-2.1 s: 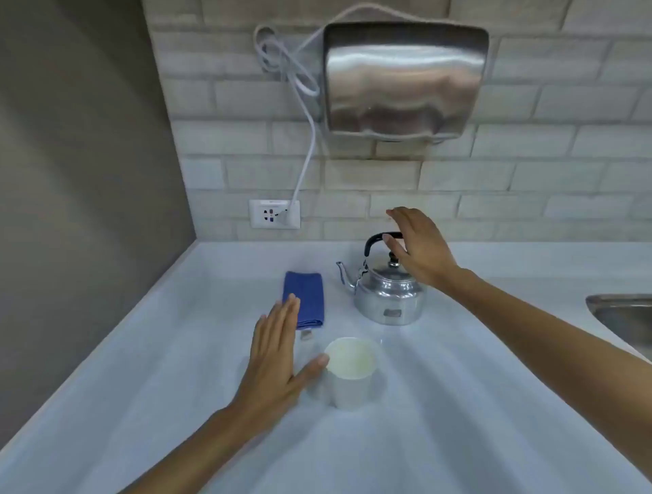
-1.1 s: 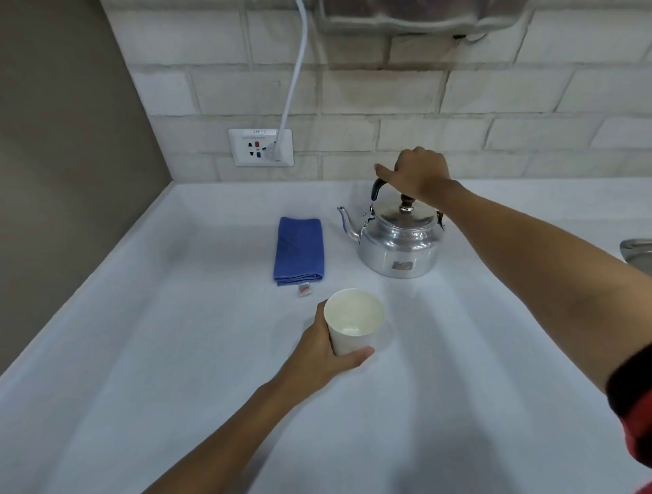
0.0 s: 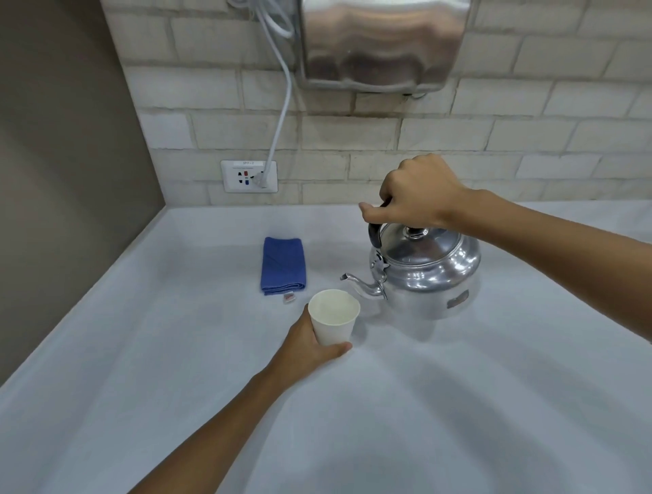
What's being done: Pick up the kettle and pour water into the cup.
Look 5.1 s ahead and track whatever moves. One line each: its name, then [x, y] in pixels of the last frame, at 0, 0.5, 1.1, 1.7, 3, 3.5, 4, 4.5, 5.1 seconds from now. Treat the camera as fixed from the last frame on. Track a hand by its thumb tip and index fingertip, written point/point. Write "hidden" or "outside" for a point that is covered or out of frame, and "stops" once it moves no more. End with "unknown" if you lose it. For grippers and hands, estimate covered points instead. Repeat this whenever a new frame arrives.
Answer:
silver kettle with black handle: [426, 272] [428, 266] [425, 263] [422, 261] [433, 263] stops
right hand: [364, 204]/[411, 200] [359, 210]/[405, 197] [353, 210]/[400, 197] [348, 211]/[394, 198] [352, 209]/[401, 194] [354, 209]/[404, 194] stops

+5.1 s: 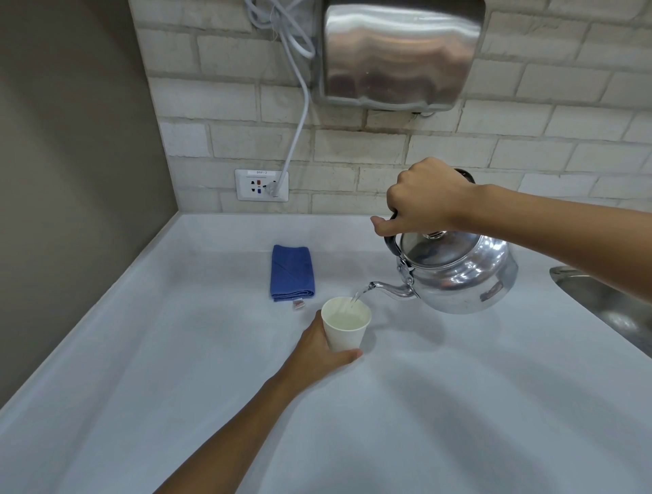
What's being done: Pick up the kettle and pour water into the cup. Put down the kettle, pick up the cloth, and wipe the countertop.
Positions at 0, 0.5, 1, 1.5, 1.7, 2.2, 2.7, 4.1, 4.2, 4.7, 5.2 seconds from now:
silver kettle with black handle: [459, 268] [459, 269] [454, 271] [443, 285] [442, 289] [399, 266] [374, 265] stops
folded blue cloth: [292, 272] [292, 272] [292, 272] [292, 272] [292, 272] [292, 272] [292, 272] [295, 271] [294, 273] [309, 304] [291, 299]
left hand: [364, 352]/[341, 305] [363, 352]/[340, 306] [364, 352]/[340, 306] [363, 351]/[341, 306] [363, 351]/[340, 309] [364, 351]/[341, 311] [364, 351]/[343, 311] [296, 263]/[287, 248] [296, 261]/[284, 246] [321, 297]/[323, 277] [299, 288]/[294, 269]
right hand: [374, 216]/[421, 204] [371, 218]/[420, 204] [370, 220]/[417, 207] [379, 223]/[426, 220] [394, 221]/[438, 224] [385, 194]/[411, 207] [357, 202]/[380, 212] [388, 317]/[401, 297] stops

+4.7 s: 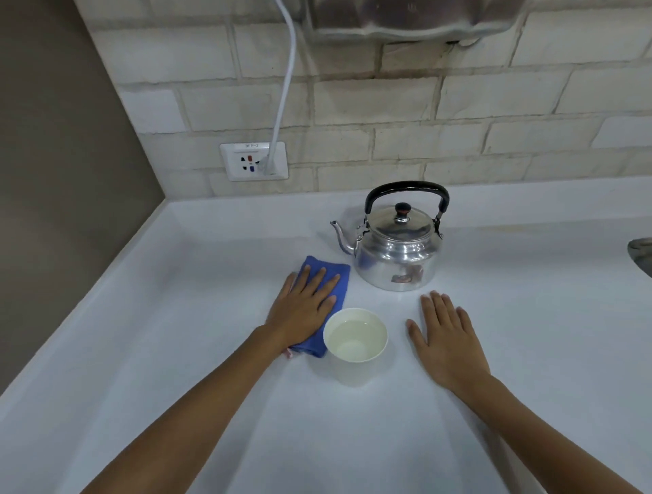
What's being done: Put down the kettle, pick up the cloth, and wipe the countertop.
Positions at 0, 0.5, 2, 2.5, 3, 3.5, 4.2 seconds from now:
folded blue cloth: [317, 305] [297, 297] [285, 436] [281, 451] [339, 493] outside [447, 344]
left hand: [330, 296]/[333, 270] [306, 284]/[301, 261] [303, 412]/[293, 366] [299, 420]/[283, 374] [289, 400]/[278, 353] [270, 381]/[254, 346] [269, 381]/[254, 345]
right hand: [412, 321]/[426, 293] [410, 322]/[426, 294] [412, 323]/[427, 296] [411, 322]/[427, 296] [430, 344]/[426, 329] [287, 476]/[297, 408] [425, 325]/[436, 296]

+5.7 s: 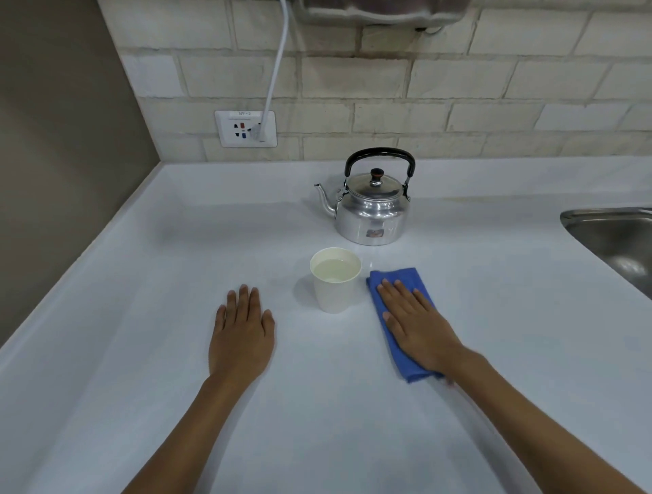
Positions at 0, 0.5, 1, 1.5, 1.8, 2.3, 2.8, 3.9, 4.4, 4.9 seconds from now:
folded blue cloth: [406, 322] [432, 292] [385, 375] [354, 389] [353, 389] [354, 387] [253, 369] [287, 264] [282, 231] [283, 226]
left hand: [263, 311]/[248, 284] [263, 310]/[249, 284] [261, 312]/[248, 285] [262, 309]/[248, 285] [263, 311]/[249, 287] [384, 359]/[360, 319] [268, 342]/[262, 305] [300, 252]/[299, 231] [295, 221]/[291, 205] [289, 210]/[286, 195]
right hand: [387, 312]/[385, 280] [413, 281]/[416, 258] [364, 355]/[369, 317] [323, 370]/[338, 327] [383, 319]/[376, 294] [385, 288]/[393, 265] [386, 289]/[393, 267] [385, 288]/[392, 262] stops

